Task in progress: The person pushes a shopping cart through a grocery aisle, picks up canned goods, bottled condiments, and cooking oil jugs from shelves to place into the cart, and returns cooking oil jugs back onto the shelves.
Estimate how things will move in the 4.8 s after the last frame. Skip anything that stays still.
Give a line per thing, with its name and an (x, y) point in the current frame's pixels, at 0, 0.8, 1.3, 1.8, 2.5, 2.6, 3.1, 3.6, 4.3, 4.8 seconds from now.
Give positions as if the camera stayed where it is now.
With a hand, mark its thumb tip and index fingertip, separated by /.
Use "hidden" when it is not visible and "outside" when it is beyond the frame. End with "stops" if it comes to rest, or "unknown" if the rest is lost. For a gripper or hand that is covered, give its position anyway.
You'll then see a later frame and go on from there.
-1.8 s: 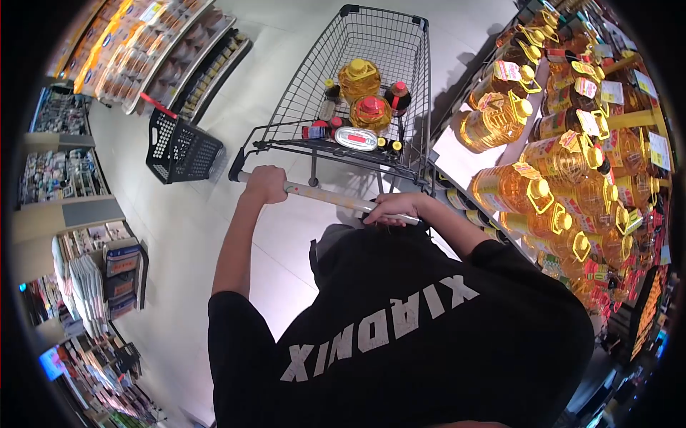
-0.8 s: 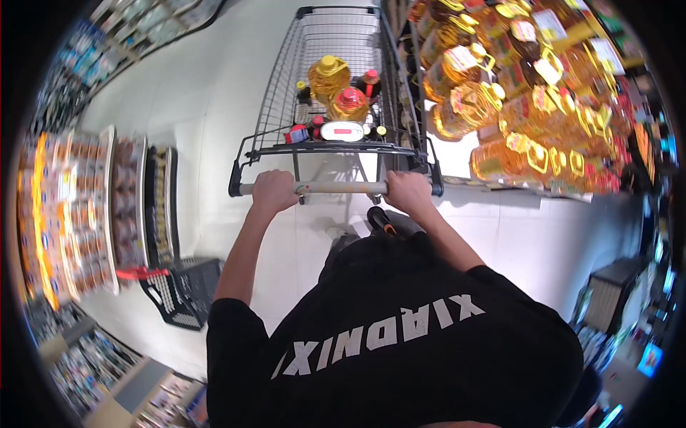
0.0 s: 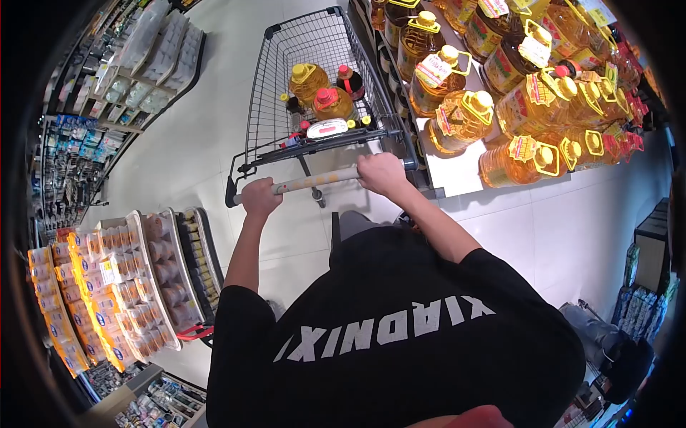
wire shopping cart: (316, 98) (312, 84) (312, 84) (312, 84) (312, 84) (312, 84) (312, 84) (312, 84) (312, 84) (292, 60)
large yellow-capped cooking oil jug: (460, 121) (461, 111) (454, 126) (453, 117) (383, 44) (342, 33) (222, 15) (208, 40) (191, 18) (191, 18)
left hand: (278, 190)/(271, 190) (443, 112)/(448, 100) (474, 141)/(459, 130) (508, 60)/(481, 72) outside/(355, 2) outside outside (275, 31)/(273, 37) (250, 67)/(249, 60) (229, 125)/(225, 132)
right hand: (365, 174)/(369, 170) (474, 139)/(471, 139) (473, 151)/(457, 145) (461, 141)/(440, 138) (476, 83)/(457, 78) (459, 63)/(438, 60) outside/(302, 5) (284, 25)/(280, 31) (340, 103)/(345, 100) (319, 94)/(350, 106)

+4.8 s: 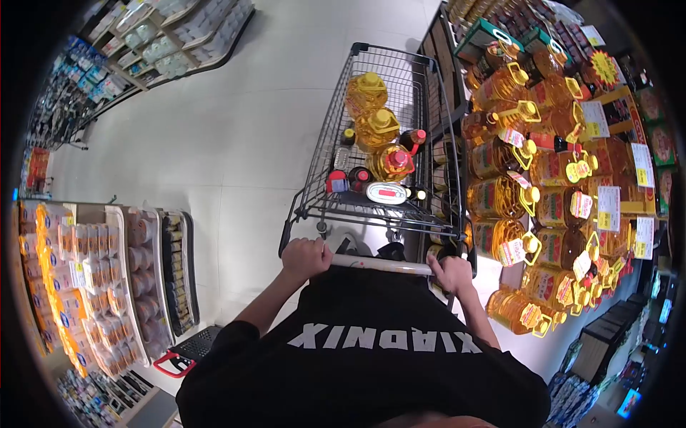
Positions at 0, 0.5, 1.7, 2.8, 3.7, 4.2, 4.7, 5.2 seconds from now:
wire shopping cart: (384, 155) (379, 121) (391, 45) outside outside stops
blue and white luncheon meat can: hidden hidden hidden hidden (500, 10) (509, 30) outside outside
left hand: (324, 245)/(316, 251) (314, 175)/(308, 180) (333, 56)/(328, 59) outside (487, 2)/(490, 3) (508, 38)/(516, 40) outside/(518, 5) outside/(521, 0)
right hand: (430, 258)/(445, 273) (420, 203)/(430, 224) (423, 79)/(428, 97) outside/(448, 3) (506, 34)/(514, 38) (496, 34)/(508, 41) (516, 10)/(511, 11) outside/(519, 7)

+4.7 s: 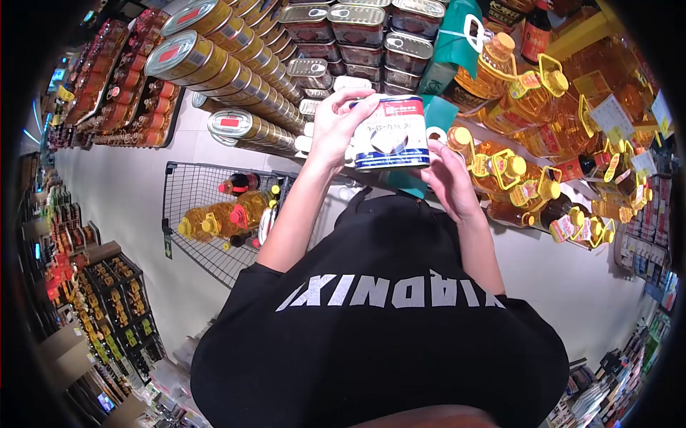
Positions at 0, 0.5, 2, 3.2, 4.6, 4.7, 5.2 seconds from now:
wire shopping cart: (223, 214) (223, 214) (223, 214) (221, 254) (179, 249) (175, 246) (161, 226)
blue and white luncheon meat can: (390, 133) (484, 190) (232, 274) (224, 182) stops
left hand: (374, 100)/(375, 92) (441, 145)/(423, 119) (249, 267)/(252, 261) (272, 317)/(278, 322) (180, 302)/(180, 302) (175, 299)/(172, 298) (167, 295)/(154, 284)
right hand: (442, 147)/(416, 140) (475, 196)/(461, 156) (253, 281)/(249, 280) (300, 251)/(308, 220) (230, 293)/(234, 290) (225, 292)/(226, 287) (200, 289)/(210, 284)

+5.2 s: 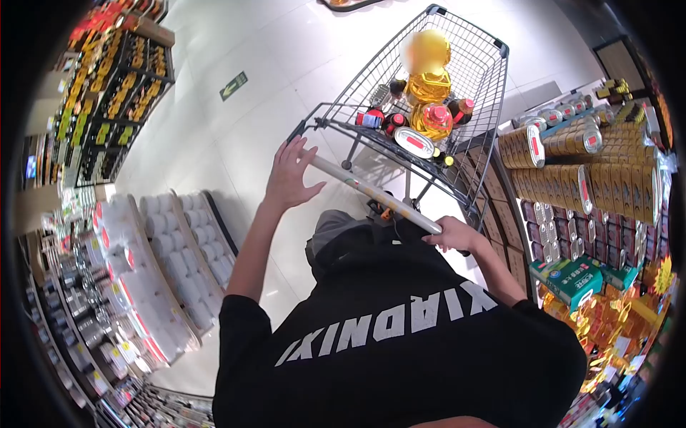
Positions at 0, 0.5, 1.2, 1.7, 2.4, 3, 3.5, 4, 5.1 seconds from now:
wire shopping cart: (423, 112) (418, 80) (428, 49) (468, 33) (510, 16) (544, 18) (562, 25) (575, 30) (569, 44)
yellow-labeled cooking wine bottle: (445, 160) (445, 160) (445, 160) (445, 160) (445, 160) (445, 160) (445, 160) (445, 160) (580, 64)
left hand: (323, 182)/(316, 148) (302, 144)/(297, 140) (299, 68)/(296, 63) (355, 26)/(355, 19) outside outside outside outside (580, 61)/(579, 65)
right hand: (427, 243)/(437, 245) (422, 229)/(429, 232) (382, 170)/(390, 177) (432, 117)/(440, 125) (503, 75)/(508, 77) (544, 58)/(550, 59) (565, 55)/(571, 58) (580, 56)/(584, 59) (582, 64)/(583, 67)

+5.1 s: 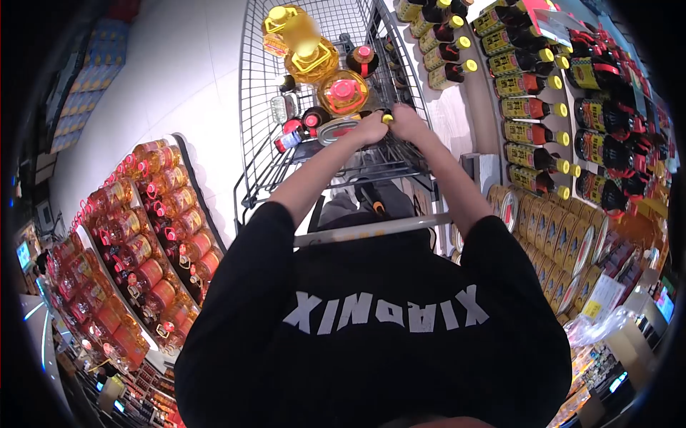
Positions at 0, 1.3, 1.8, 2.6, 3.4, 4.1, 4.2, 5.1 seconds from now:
yellow-labeled cooking wine bottle: (387, 121) (413, 176) (378, 192) (491, 142) (458, 100) stops
yellow-labeled cooking wine bottle: (367, 116) (367, 116) (367, 116) (367, 116) (367, 116) (367, 116) (371, 109) (399, 111)
left hand: (385, 125)/(386, 117) (373, 190)/(411, 191) (363, 245)/(358, 213) (474, 121)/(483, 135) (451, 97)/(459, 96) (407, 99)/(407, 99) (386, 113)/(384, 113) (378, 142)/(381, 101)
right hand: (390, 121)/(393, 113) (511, 128)/(481, 96) (370, 120)/(366, 135) (523, 133)/(525, 141) (460, 94)/(464, 91) (403, 83)/(403, 77) (384, 98)/(385, 95) (436, 118)/(433, 104)

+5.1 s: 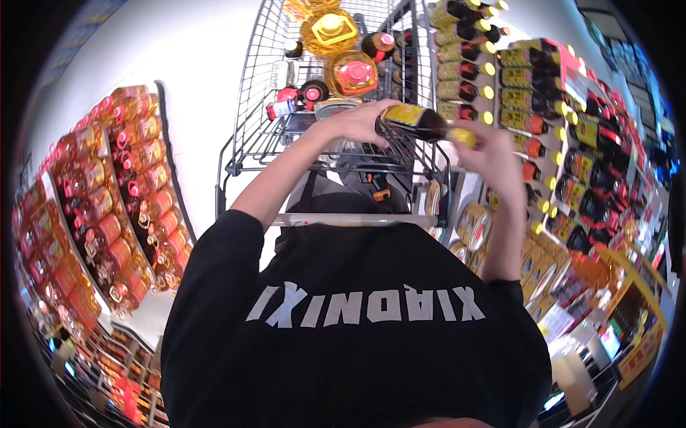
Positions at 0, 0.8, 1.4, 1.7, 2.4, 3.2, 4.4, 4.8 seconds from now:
wire shopping cart: (330, 94) (330, 94) (330, 94) (330, 94) (330, 94) (330, 94) (332, 68) (323, 48)
yellow-labeled cooking wine bottle: (418, 122) (400, 200) (448, 213) (472, 218) (468, 143) (457, 130) (460, 136) (460, 136)
left hand: (386, 144)/(399, 103) (348, 202)/(381, 223) (421, 214)/(432, 223) (465, 218)/(463, 222) (468, 134)/(469, 142) (454, 125)/(456, 128) (256, 215)/(250, 213) (251, 196)/(241, 194)
right hand: (456, 143)/(456, 127) (473, 174)/(452, 177) (528, 229)/(515, 226) (511, 251)/(511, 236) (471, 147)/(485, 149) (460, 134)/(473, 134) (411, 222)/(417, 217) (410, 204)/(416, 200)

